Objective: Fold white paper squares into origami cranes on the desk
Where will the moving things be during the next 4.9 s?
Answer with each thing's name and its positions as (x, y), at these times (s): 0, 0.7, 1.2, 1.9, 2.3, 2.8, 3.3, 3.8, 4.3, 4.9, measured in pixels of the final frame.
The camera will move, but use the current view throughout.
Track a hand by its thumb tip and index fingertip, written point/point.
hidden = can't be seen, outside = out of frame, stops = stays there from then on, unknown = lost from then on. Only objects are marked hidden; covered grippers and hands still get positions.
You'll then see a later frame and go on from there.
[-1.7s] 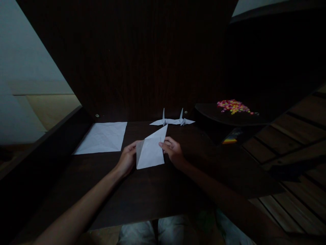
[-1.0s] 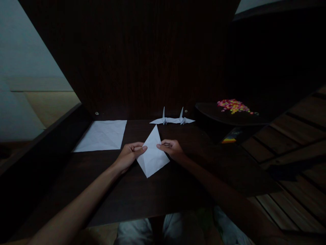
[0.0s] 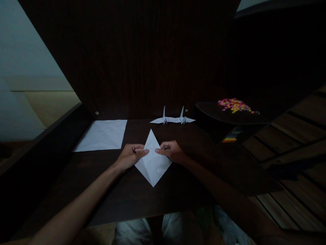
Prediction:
partly folded white origami paper: (152, 160) (154, 154) (152, 153) (155, 164) (153, 166) (153, 169) (153, 167) (154, 164) (156, 158) (155, 159)
left hand: (150, 151)/(150, 153) (150, 149)/(146, 145) (150, 148)/(144, 147) (152, 154)/(150, 156) (154, 155)/(151, 153) (154, 154)/(151, 154) (153, 154)/(149, 150) (153, 153)/(147, 143) (151, 151)/(151, 157) (152, 151)/(152, 153)
right hand: (156, 151)/(159, 153) (157, 146)/(161, 148) (158, 147)/(159, 145) (157, 153)/(158, 152) (155, 156)/(159, 154) (154, 157)/(159, 154) (154, 156)/(160, 151) (156, 154)/(164, 151) (158, 149)/(167, 147) (157, 150)/(165, 148)

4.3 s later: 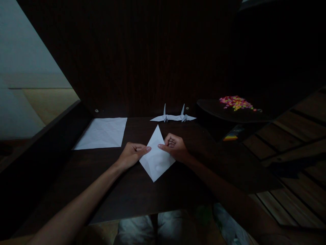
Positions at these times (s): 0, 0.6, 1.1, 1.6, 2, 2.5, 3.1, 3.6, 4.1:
partly folded white origami paper: (156, 156) (155, 158) (155, 160) (151, 152) (151, 156) (145, 145) (143, 142) (143, 144) (146, 144)
left hand: (151, 149)/(151, 155) (153, 150)/(153, 151) (155, 154)/(157, 149) (151, 147)/(150, 142) (150, 145)/(151, 146) (142, 137)/(141, 135) (136, 133)/(134, 132) (138, 134)/(137, 135) (143, 143)/(142, 136)
right hand: (158, 147)/(168, 146) (158, 148)/(166, 146) (157, 151)/(164, 147) (158, 151)/(159, 141) (157, 154)/(157, 144) (155, 153)/(152, 145) (155, 151)/(155, 151) (157, 149)/(158, 136) (157, 149)/(159, 134)

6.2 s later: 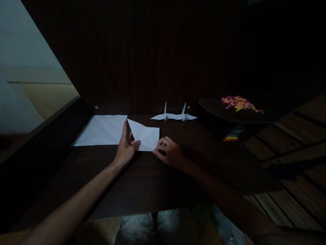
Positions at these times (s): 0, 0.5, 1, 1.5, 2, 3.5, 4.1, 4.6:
partly folded white origami paper: (144, 136) (145, 136) (147, 138) (149, 138) (148, 138) (149, 140) (150, 140) (152, 144)
left hand: (142, 141)/(128, 122) (147, 146)/(144, 132) (150, 151)/(146, 135) (152, 150)/(148, 136) (151, 150)/(148, 136) (146, 150)/(149, 137) (144, 148)/(147, 135) (146, 151)/(148, 144)

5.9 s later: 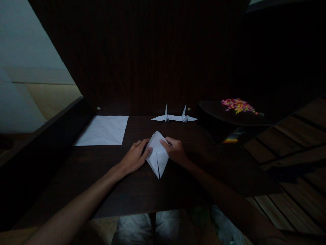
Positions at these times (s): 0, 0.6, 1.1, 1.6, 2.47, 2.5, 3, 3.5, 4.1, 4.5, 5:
partly folded white origami paper: (157, 154) (160, 156) (156, 160) (156, 162) (149, 155) (149, 155) (154, 151) (151, 154) (152, 151) (152, 148) (155, 152)
left hand: (151, 148)/(152, 142) (152, 150)/(154, 142) (153, 154)/(158, 147) (153, 157)/(159, 146) (145, 146)/(148, 138) (146, 145)/(148, 138) (154, 161)/(158, 146) (151, 155)/(154, 145) (149, 148)/(149, 144) (149, 144)/(146, 141) (153, 151)/(149, 138)
right hand: (161, 140)/(165, 149) (165, 138)/(165, 144) (163, 139)/(163, 145) (159, 148)/(155, 147) (158, 148)/(158, 141) (157, 149)/(158, 141) (154, 154)/(159, 137) (154, 153)/(155, 139) (154, 154)/(159, 135) (156, 148)/(167, 126) (156, 148)/(160, 132)

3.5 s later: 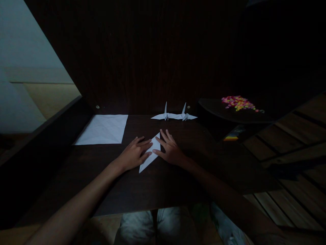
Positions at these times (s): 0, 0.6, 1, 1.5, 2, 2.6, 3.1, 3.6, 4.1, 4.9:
left hand: (151, 154)/(154, 144) (149, 146)/(149, 143) (148, 142)/(145, 139) (153, 149)/(149, 137) (151, 144)/(149, 140) (152, 144)/(152, 142) (152, 145)/(153, 145) (147, 139)/(145, 144) (151, 144)/(149, 144) (149, 143)/(147, 144)
right hand: (154, 152)/(155, 138) (154, 153)/(158, 134) (156, 147)/(166, 125) (156, 147)/(160, 130) (156, 146)/(157, 136) (159, 142)/(155, 139) (153, 151)/(155, 148) (151, 155)/(154, 157) (152, 150)/(154, 142) (153, 150)/(152, 151)

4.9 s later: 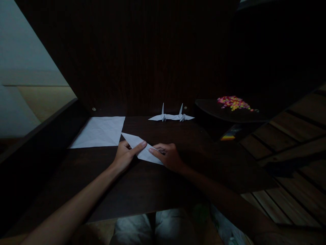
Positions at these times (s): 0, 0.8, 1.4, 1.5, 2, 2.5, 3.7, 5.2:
left hand: (146, 144)/(144, 145) (138, 138)/(137, 140) (138, 138)/(136, 140) (138, 138)/(136, 140) (138, 138)/(137, 140) (146, 143)/(143, 140) (148, 147)/(143, 145) (144, 140)/(143, 144)

